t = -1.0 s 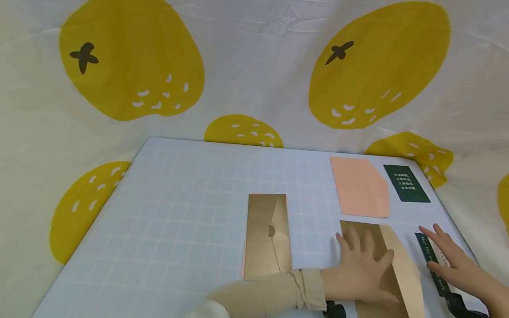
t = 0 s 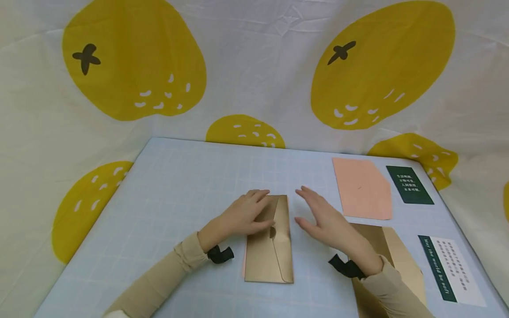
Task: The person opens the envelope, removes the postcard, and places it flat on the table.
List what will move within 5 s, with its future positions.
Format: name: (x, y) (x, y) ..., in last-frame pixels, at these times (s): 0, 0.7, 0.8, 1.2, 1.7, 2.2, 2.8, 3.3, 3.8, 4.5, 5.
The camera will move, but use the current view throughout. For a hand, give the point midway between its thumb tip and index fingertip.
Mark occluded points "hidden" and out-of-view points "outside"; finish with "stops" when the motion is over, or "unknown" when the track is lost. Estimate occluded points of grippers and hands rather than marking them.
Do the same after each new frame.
gold envelope: (269, 240) (269, 240) (270, 240) (270, 240) (270, 240) (268, 242) (264, 254) (260, 258) stops
left hand: (273, 212) (273, 234) (274, 235) (275, 236) (274, 236) (273, 235) (268, 248) (265, 252) stops
right hand: (297, 206) (277, 245) (277, 246) (275, 247) (274, 246) (273, 248) (267, 264) (263, 270) stops

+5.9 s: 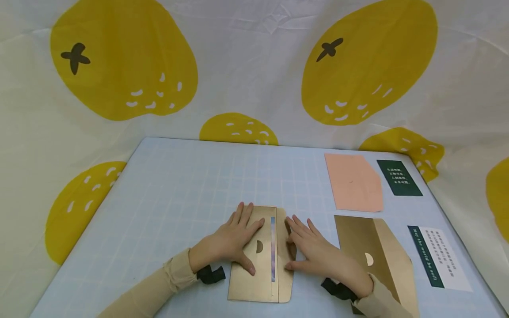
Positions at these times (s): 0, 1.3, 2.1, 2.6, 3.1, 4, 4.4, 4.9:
right hand: (288, 259) (281, 257) (281, 251) stops

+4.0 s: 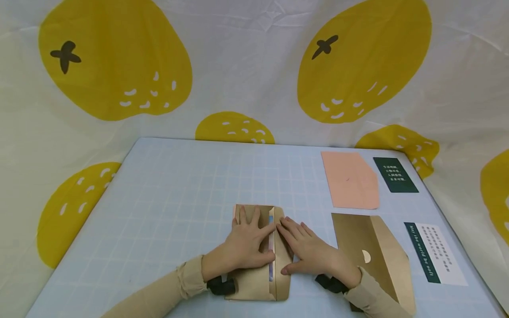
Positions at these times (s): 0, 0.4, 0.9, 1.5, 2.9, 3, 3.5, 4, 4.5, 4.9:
left hand: (276, 239) (275, 241) (275, 242) (275, 242) (269, 256) stops

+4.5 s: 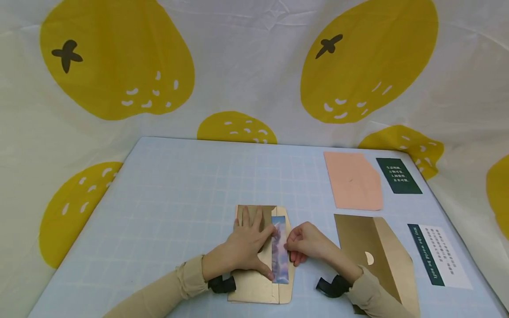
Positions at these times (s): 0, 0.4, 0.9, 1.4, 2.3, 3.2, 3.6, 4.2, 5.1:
gold envelope: (260, 254) (260, 254) (260, 254) (260, 254) (261, 254) (259, 254) (258, 254) (260, 253) (257, 242)
kitten postcard: (279, 250) (279, 250) (281, 250) (286, 250) (300, 246) (315, 248) (315, 248) (314, 247) (313, 243)
left hand: (273, 257) (273, 258) (273, 256) (273, 257) (272, 258) (271, 258) (271, 254) (269, 281) (264, 265)
right hand: (285, 252) (284, 249) (289, 251) (299, 251) (319, 247) (334, 249) (332, 247) (309, 270) (313, 262)

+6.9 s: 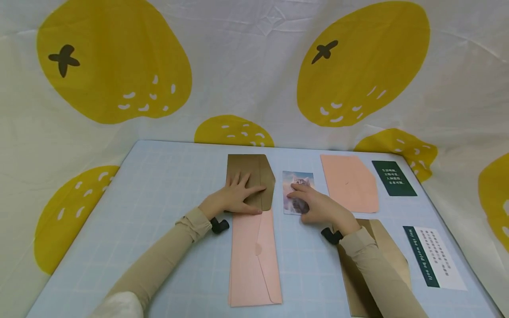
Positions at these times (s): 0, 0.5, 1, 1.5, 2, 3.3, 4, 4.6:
gold envelope: (250, 182) (245, 177) (231, 175) (223, 175) (221, 174) (160, 171) (155, 171) (154, 171)
kitten postcard: (299, 193) (294, 185) (282, 180) (274, 177) (269, 176) (225, 172) (217, 171) (217, 172)
left hand: (262, 200) (257, 194) (238, 193) (232, 190) (244, 181) (181, 175) (177, 174) (177, 171)
right hand: (297, 208) (290, 199) (278, 192) (269, 189) (264, 189) (217, 186) (208, 185) (208, 183)

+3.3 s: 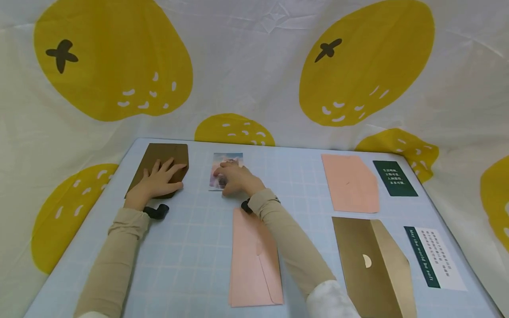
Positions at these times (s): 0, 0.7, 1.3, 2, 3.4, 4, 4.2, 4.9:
left hand: (181, 174) (177, 173) (177, 170) (227, 189) (261, 260) stops
right hand: (217, 185) (208, 184) (209, 182) (241, 173) (262, 263) stops

